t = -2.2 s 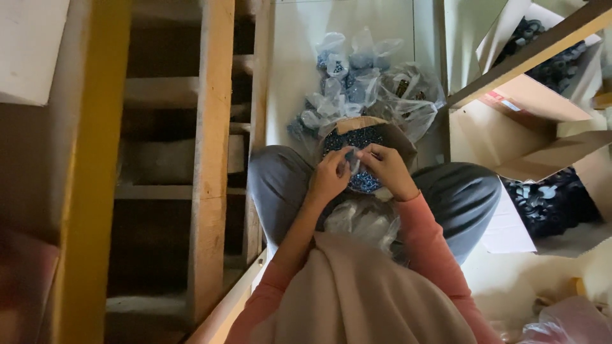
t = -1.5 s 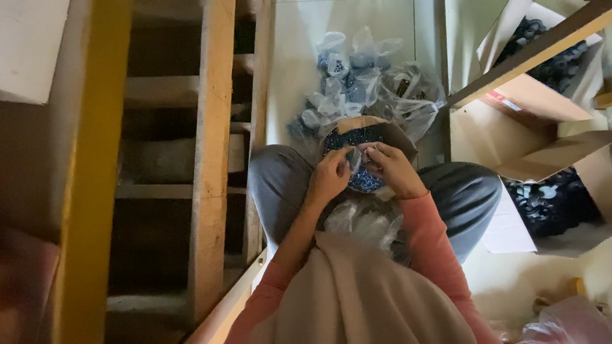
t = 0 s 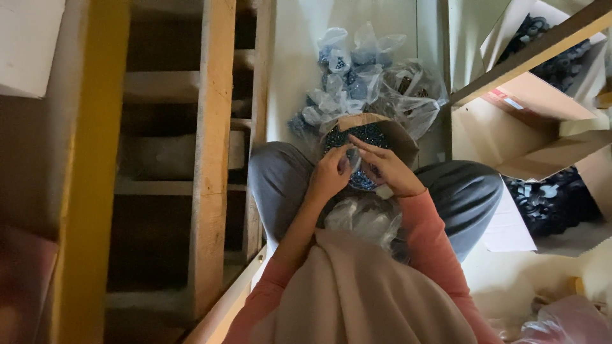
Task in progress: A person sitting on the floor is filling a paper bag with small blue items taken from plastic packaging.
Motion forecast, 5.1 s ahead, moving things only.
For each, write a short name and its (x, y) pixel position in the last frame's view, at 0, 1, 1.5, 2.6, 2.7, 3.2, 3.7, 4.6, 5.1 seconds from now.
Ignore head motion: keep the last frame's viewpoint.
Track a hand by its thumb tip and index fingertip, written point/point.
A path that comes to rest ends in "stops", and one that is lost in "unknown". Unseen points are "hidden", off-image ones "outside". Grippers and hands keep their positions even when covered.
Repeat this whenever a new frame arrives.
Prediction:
small clear plastic bag: (351, 160) (359, 136) (364, 156) (362, 157) (362, 157) (363, 158) (363, 162) stops
left hand: (346, 162)/(352, 145) (347, 144)/(344, 130) (355, 157)/(363, 154) (351, 161)/(363, 146) (351, 161)/(363, 145) (350, 162)/(363, 146) (357, 166)/(365, 150) stops
right hand: (360, 152)/(350, 138) (370, 144)/(374, 143) (378, 157)/(380, 157) (383, 154)/(377, 153) (380, 154)/(375, 151) (389, 159)/(387, 149) (374, 152)/(369, 147) (375, 156)/(370, 144) (378, 157)/(370, 151)

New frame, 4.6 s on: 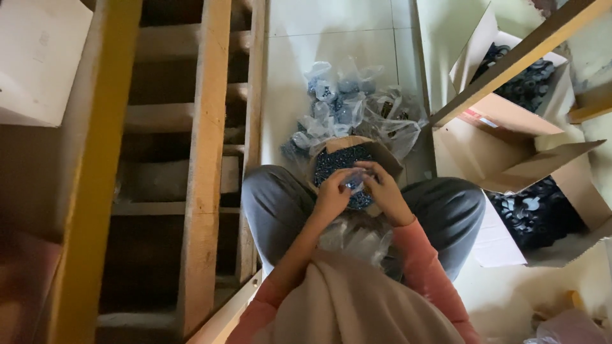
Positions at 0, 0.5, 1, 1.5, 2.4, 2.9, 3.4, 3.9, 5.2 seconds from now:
right hand: (361, 176)/(356, 165) (364, 176)/(357, 171) (350, 175)/(349, 182) (353, 179)/(361, 177) (367, 176)/(361, 167) (361, 176)/(357, 168) (372, 171)/(364, 179) (356, 178)/(352, 177) (359, 179)/(358, 167)

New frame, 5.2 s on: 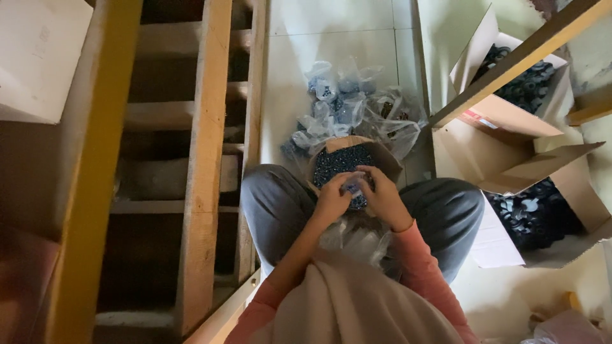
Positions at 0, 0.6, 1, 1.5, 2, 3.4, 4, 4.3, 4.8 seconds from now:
small clear plastic bag: (352, 184) (353, 186) (356, 185) (352, 186) (352, 185) (334, 168) (335, 171) (336, 170) (337, 175)
left hand: (348, 190)/(355, 174) (347, 190)/(353, 175) (346, 190)/(356, 174) (346, 189)/(353, 174) (345, 189)/(353, 173) (323, 173)/(332, 156) (323, 175)/(335, 157) stops
right hand: (359, 179)/(358, 168) (357, 179)/(354, 173) (370, 176)/(360, 158) (362, 183)/(349, 162) (356, 177)/(350, 158) (340, 204)/(340, 192) (358, 178)/(354, 173) (370, 165)/(368, 173) (368, 172)/(363, 163)

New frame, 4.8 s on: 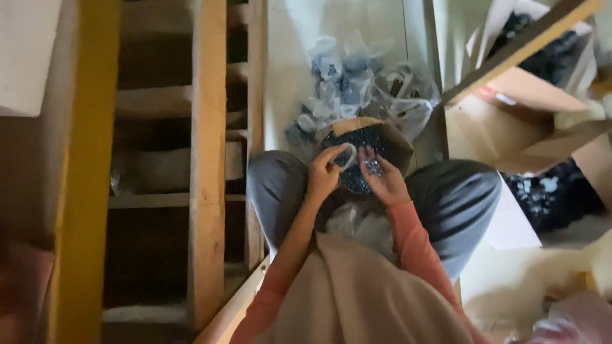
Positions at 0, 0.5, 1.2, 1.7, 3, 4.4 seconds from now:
right hand: (377, 152)/(371, 143) (378, 151)/(371, 150) (353, 141)/(348, 148) (368, 150)/(359, 144) (350, 149)/(344, 137) (345, 151)/(349, 145)

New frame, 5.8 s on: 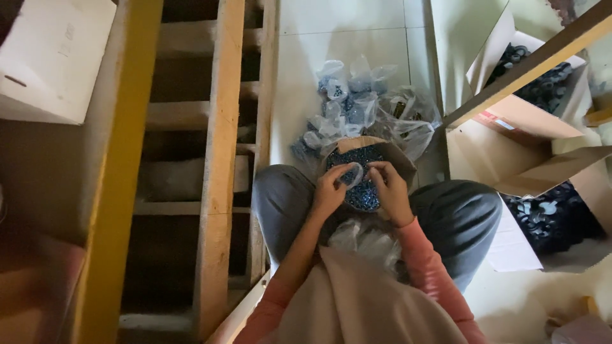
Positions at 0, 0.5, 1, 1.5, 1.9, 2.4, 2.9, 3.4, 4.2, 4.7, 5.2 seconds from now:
handful of small shiny blue pieces: hidden hidden hidden hidden hidden hidden hidden (372, 183) (385, 184) (382, 187) hidden
right hand: (373, 170)/(370, 164) (373, 178)/(370, 163) (372, 167)/(374, 148) (358, 168)/(360, 153) (374, 162)/(369, 152) (361, 192)/(366, 177) (364, 203)/(364, 188) (367, 186)/(363, 182) (394, 170)/(378, 171) (382, 172)/(376, 170) (360, 175)/(357, 162)

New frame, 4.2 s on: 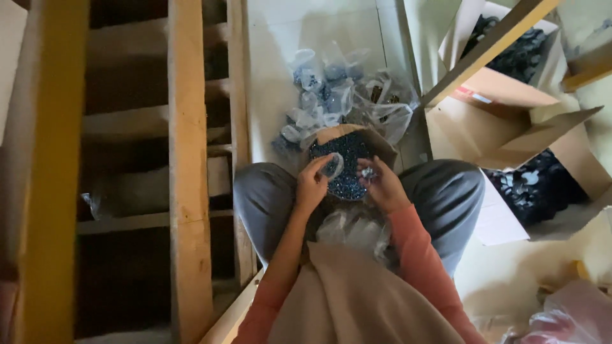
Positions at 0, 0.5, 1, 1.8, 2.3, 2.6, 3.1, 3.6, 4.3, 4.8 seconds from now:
right hand: (375, 158)/(360, 161) (362, 161)/(356, 159) (338, 167)/(334, 154) (334, 166)/(336, 155) (354, 166)/(354, 162) (333, 168)/(331, 160) (356, 166)/(349, 176) (337, 167)/(332, 161) (335, 164)/(336, 161) (350, 158)/(349, 151)

